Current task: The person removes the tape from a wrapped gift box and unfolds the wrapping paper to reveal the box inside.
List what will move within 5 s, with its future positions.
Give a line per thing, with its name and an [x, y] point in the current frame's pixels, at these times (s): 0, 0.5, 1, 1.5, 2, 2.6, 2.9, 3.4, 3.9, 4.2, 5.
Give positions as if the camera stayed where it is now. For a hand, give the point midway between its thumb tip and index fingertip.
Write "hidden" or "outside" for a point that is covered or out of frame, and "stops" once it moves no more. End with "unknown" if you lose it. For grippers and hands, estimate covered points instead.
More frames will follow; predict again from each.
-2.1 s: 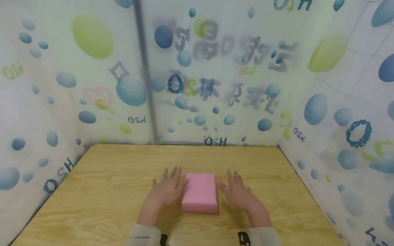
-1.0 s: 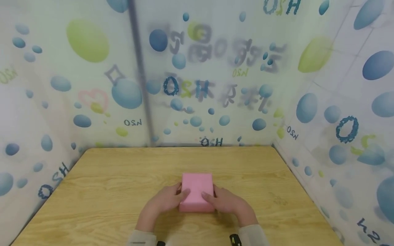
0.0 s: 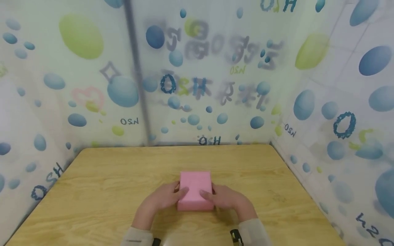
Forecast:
pink wrapped gift box: [195, 191] [196, 191] [197, 188] [193, 184] [189, 186] [199, 182] [201, 182] [191, 174] [193, 184] [192, 189] [191, 191]
left hand: [181, 184] [182, 186] [184, 182] [176, 177] [174, 173] [178, 168] [179, 174] [175, 171] [180, 181] [180, 184] [180, 186]
right hand: [199, 188] [200, 187] [203, 183] [201, 179] [195, 177] [194, 175] [200, 176] [202, 168] [199, 181] [197, 186] [195, 185]

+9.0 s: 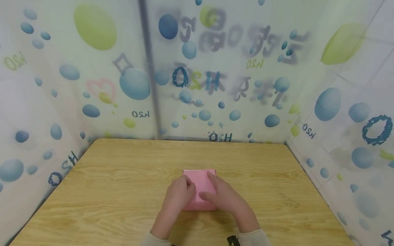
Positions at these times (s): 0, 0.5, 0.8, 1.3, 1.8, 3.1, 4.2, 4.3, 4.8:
left hand: [188, 187] [188, 188] [189, 186] [187, 185] [178, 184] [151, 196] [190, 175] [189, 175] [180, 181]

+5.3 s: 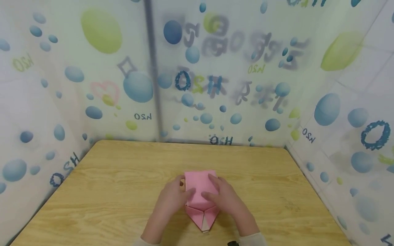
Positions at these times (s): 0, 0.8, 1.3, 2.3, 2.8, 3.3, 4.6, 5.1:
left hand: [187, 183] [192, 186] [191, 188] [186, 186] [182, 185] [178, 186] [183, 184] [178, 182]

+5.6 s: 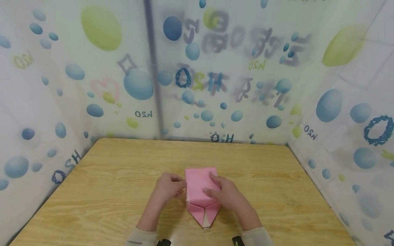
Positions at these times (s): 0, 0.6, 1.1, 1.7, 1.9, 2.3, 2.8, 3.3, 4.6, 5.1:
left hand: [182, 184] [182, 182] [183, 185] [182, 185] [181, 185] [177, 183] [176, 186] [174, 187] [170, 183] [170, 186]

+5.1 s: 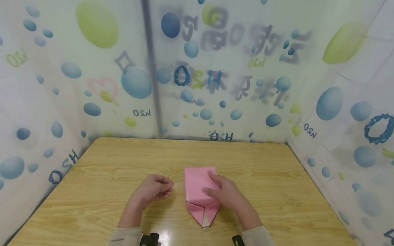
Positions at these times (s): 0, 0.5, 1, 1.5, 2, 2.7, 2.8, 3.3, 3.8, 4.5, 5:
left hand: [169, 186] [171, 186] [184, 171] [186, 177] [186, 181] [191, 181] [191, 182] [191, 188] [190, 187] [177, 184] [170, 186]

